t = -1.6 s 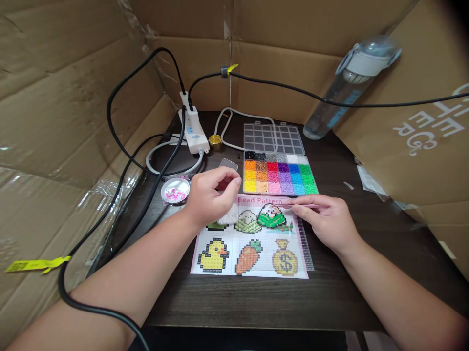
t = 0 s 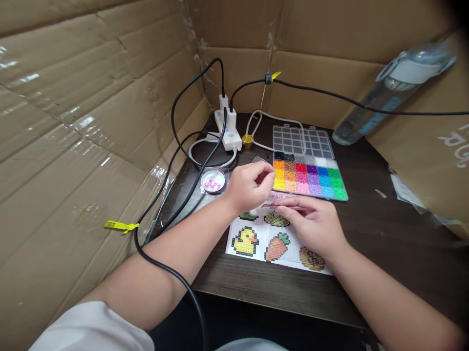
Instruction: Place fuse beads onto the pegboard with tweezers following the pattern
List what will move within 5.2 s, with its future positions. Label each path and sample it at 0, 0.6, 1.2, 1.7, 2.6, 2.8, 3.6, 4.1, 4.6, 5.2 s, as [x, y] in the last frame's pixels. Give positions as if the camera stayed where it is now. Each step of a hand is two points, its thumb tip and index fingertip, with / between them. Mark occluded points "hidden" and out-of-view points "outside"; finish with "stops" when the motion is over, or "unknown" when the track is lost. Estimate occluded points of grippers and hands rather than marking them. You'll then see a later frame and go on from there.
pink tweezers: [286, 207] [286, 207] [283, 206] [289, 205] [291, 206] [291, 206] [286, 207] [285, 208] [285, 207] [366, 188]
right hand: [277, 207]/[275, 206] [277, 207]/[275, 206] [275, 207]/[273, 205] [279, 205]/[277, 203] [280, 206]/[280, 205] [280, 205]/[280, 206] [277, 209]/[274, 209] [275, 210]/[272, 209] [276, 210]/[274, 209] [354, 186]/[353, 182]

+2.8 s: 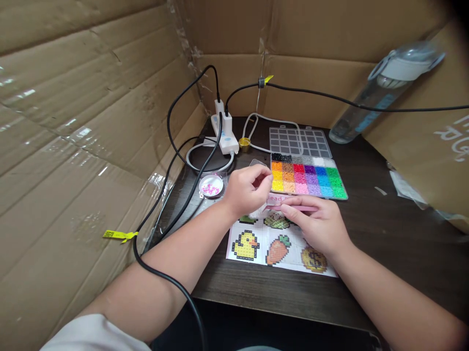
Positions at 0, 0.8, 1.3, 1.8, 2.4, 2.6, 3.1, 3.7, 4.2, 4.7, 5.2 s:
pink tweezers: [290, 208] [285, 210] [284, 210] [284, 210] [364, 187] [345, 198] [332, 200] [330, 201] [332, 199] [332, 201] [284, 214]
right hand: [279, 207]/[279, 208] [275, 212]/[273, 212] [274, 212]/[271, 212] [275, 212]/[273, 211] [352, 186]/[350, 182] [335, 197]/[332, 195] [322, 200]/[320, 201] [320, 201]/[318, 202] [323, 199]/[320, 199] [309, 208]/[306, 204] [275, 217]/[272, 214]

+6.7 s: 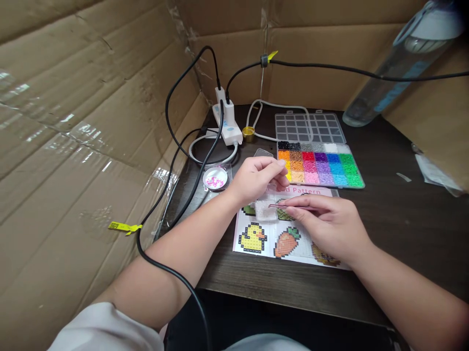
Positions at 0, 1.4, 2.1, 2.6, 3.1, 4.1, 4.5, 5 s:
pink tweezers: [295, 207] hidden [295, 206] [319, 195] [356, 182] [341, 188] [341, 189] [324, 198]

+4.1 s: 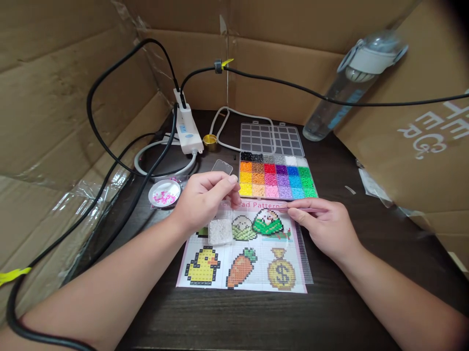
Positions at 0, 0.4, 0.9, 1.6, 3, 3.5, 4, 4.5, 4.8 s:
pink tweezers: [297, 209] [297, 209] [280, 221] [249, 242] [249, 240] [248, 237] [248, 237] [247, 237] [253, 236]

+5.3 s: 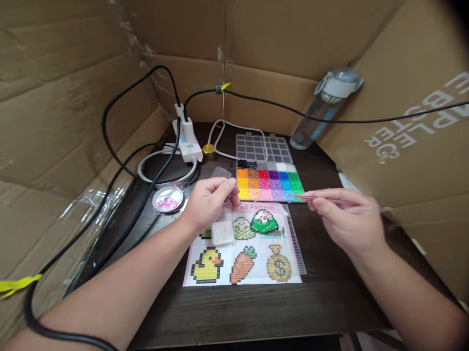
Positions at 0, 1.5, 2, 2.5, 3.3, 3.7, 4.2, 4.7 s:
pink tweezers: hidden [291, 211] [301, 208] [260, 241] [247, 245] [247, 244] [247, 243] [306, 202]

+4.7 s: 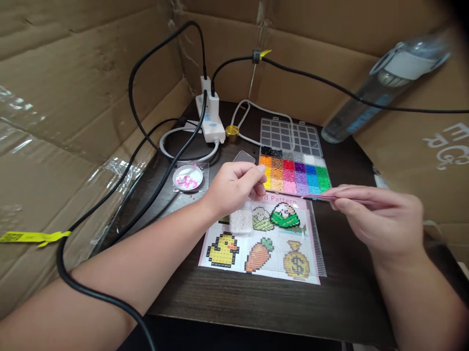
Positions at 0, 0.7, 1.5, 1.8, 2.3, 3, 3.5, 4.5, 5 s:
pink tweezers: [341, 199] [315, 199] [319, 201] [290, 226] [275, 225] [275, 226] [275, 225] [323, 192] [318, 196]
right hand: [331, 201]/[332, 198] [307, 202]/[304, 200] [311, 202]/[311, 197] [284, 229]/[278, 227] [273, 227]/[264, 226] [273, 226]/[265, 226] [273, 227]/[264, 225] [316, 193]/[312, 191] [308, 197]/[303, 196]

